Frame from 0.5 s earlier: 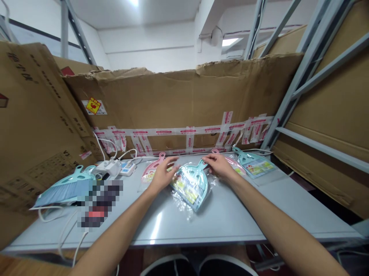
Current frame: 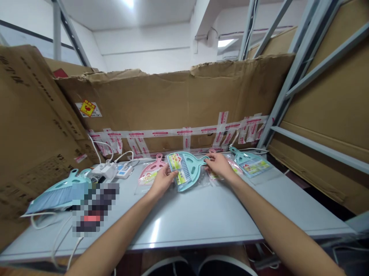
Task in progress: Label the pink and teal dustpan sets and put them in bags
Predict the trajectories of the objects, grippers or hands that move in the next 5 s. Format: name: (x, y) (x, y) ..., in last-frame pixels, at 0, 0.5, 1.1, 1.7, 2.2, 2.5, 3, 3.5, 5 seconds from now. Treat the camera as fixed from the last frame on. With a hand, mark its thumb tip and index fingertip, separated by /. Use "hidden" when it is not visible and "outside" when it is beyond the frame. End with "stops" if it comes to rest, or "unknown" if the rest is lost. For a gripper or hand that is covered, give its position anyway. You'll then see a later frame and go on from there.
teal dustpan: (188, 169) (189, 171) (184, 160) (185, 165) (186, 166) (186, 167) (186, 168) (194, 179) (194, 179)
teal brush with blue bristles: (186, 169) (188, 170) (182, 161) (183, 166) (184, 168) (185, 170) (187, 172) (199, 190) (221, 176)
clear plastic bag: (187, 172) (188, 172) (189, 162) (212, 131) (116, 141) (112, 160) hidden hidden hidden
green and yellow paper label: (177, 169) (184, 168) (171, 166) (170, 171) (172, 173) (173, 175) (174, 177) (180, 186) (187, 202)
left hand: (181, 171)/(178, 164) (185, 173)/(182, 165) (170, 166)/(174, 158) (178, 168)/(175, 164) unknown
right hand: (203, 160)/(202, 158) (209, 161)/(204, 159) (198, 158)/(202, 161) (223, 131)/(223, 133) (115, 158)/(111, 161) (110, 165)/(104, 158) (200, 146)/(202, 146) (196, 147)/(199, 150) (236, 152)/(241, 153)

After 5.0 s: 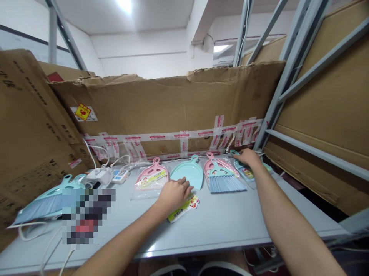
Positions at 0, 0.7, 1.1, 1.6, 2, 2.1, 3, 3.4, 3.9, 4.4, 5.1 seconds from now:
green and yellow paper label: (184, 208) (176, 209) stops
teal dustpan: (247, 169) (199, 164) (186, 173) (186, 172) (181, 166) (180, 165) (189, 166) (185, 163) (181, 164) (184, 167) (188, 174)
teal brush with blue bristles: (249, 172) (198, 166) (183, 174) (184, 173) (178, 167) (178, 166) (183, 169) (179, 164) (174, 168) (179, 172) (184, 174)
clear plastic bag: (251, 176) (195, 168) (182, 173) (184, 171) (184, 161) (184, 160) (202, 126) (121, 128) (108, 153) (120, 150) (120, 150)
green and yellow paper label: (250, 174) (198, 170) (178, 175) (179, 175) (173, 172) (172, 172) (174, 176) (175, 184) (173, 183) (174, 179) (178, 177)
left hand: (191, 188)/(188, 190) (196, 200)/(191, 168) (182, 175)/(181, 170) (181, 176)/(179, 168) (177, 172)/(175, 161) (176, 172)/(175, 162) (179, 172)/(175, 168) (175, 172)/(171, 168) (171, 171)/(169, 166) (177, 172)/(172, 168) (177, 178)/(173, 178)
right hand: (233, 155)/(238, 156) (208, 142)/(212, 144) (202, 160)/(199, 160) (203, 162)/(198, 160) (201, 159)/(200, 160) (198, 162)/(200, 163) (221, 117)/(218, 115) (118, 152)/(111, 156) (132, 161)/(121, 159) (198, 158)/(202, 154) (197, 153)/(203, 157)

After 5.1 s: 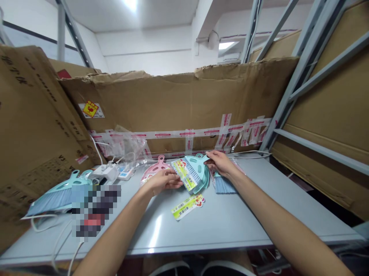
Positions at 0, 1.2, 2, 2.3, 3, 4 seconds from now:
teal dustpan: (194, 172) (198, 181) stops
teal brush with blue bristles: (191, 172) (227, 188) stops
green and yellow paper label: (184, 175) (185, 216) stops
pink dustpan: (214, 170) (217, 166) (196, 139) (184, 164) (174, 158) (187, 150)
pink brush with white bristles: hidden hidden (195, 141) (184, 165) (173, 161) (186, 159)
clear plastic bag: hidden hidden (190, 141) (183, 164) (179, 160) (193, 149)
green and yellow paper label: hidden hidden (186, 144) (176, 169) (167, 166) (180, 175)
left hand: (183, 176)/(178, 176) (185, 174)/(180, 183) (191, 176)/(184, 160) (183, 170)/(181, 168) (170, 158)/(170, 157) (178, 168)/(177, 164)
right hand: (203, 152)/(208, 156) (212, 153)/(218, 153) (221, 126)/(224, 127) (202, 149)/(202, 148) (195, 157)/(198, 162) (199, 132)/(196, 133)

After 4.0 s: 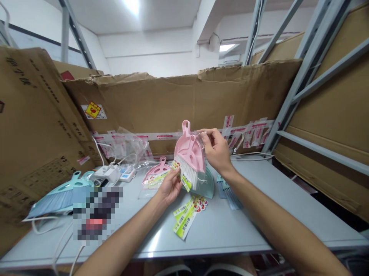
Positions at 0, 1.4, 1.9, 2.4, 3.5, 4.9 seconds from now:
pink dustpan: (190, 152) (186, 162) (189, 163) hidden (204, 191) (204, 191)
pink brush with white bristles: (188, 161) (184, 172) (187, 179) hidden (223, 173) (255, 177)
clear plastic bag: (195, 151) (201, 130) (108, 139) (118, 150) stops
green and yellow paper label: (182, 177) (175, 187) (178, 189) hidden (194, 207) hidden
clear plastic bag: (152, 185) (152, 185) (152, 185) (152, 185) (152, 185) (160, 181)
green and yellow paper label: (156, 179) (156, 179) (156, 179) (156, 179) (156, 179) (164, 175)
right hand: (202, 134)/(199, 135) (229, 117)/(221, 112) (131, 151)/(128, 158) (171, 148)/(166, 146) (221, 153)/(221, 154) (218, 159)/(214, 156)

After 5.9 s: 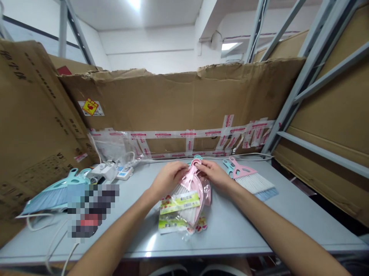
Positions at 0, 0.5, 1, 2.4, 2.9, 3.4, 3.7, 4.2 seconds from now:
pink dustpan: (190, 196) (197, 157) (190, 168) (180, 157) (180, 154) (180, 151) (182, 159) (187, 169)
pink brush with white bristles: (187, 199) (195, 158) (190, 167) (181, 162) (176, 164) (171, 166) (180, 163) (182, 173)
clear plastic bag: (184, 207) (191, 159) (191, 164) (184, 135) (97, 132) (69, 161) stops
green and yellow paper label: (180, 203) (168, 206) stops
left hand: (185, 169)/(188, 169) (182, 165)/(181, 162) (186, 169)/(186, 165) (178, 165)/(181, 161) unknown
right hand: (195, 164)/(194, 165) (215, 151)/(217, 152) (209, 159)/(204, 154) (207, 119)/(202, 124) (116, 143)/(116, 145) (147, 146)/(136, 142) (194, 143)/(198, 141) (197, 158)/(200, 150)

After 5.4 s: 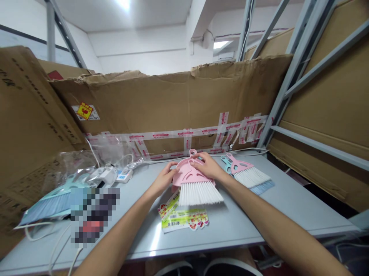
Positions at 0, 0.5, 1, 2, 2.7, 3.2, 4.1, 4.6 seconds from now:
pink dustpan: (199, 188) (199, 188) (199, 188) (199, 188) (199, 188) (199, 188) (200, 177) (223, 172)
pink dustpan: (188, 173) (185, 181) (188, 180) (194, 180) (194, 180) (194, 180) (200, 180) (223, 175)
pink brush with white bristles: (197, 186) (196, 198) (197, 204) (206, 181) (244, 170) (270, 171) stops
green and yellow paper label: (170, 205) (170, 205) (170, 205) (172, 205) (180, 217) (175, 215) (138, 203) (138, 203)
left hand: (182, 170)/(182, 165) (177, 180)/(179, 170) (181, 177)/(180, 172) (175, 204)/(169, 197) (176, 217)/(175, 208) (200, 224)/(210, 219) (192, 173)/(192, 159) (210, 169)/(207, 158)
right hand: (191, 163)/(192, 157) (189, 177)/(193, 176) (196, 184)/(192, 183) (211, 165)/(207, 164) (234, 155)/(231, 154) (221, 175)/(220, 170) (205, 170)/(201, 156) (221, 161)/(218, 155)

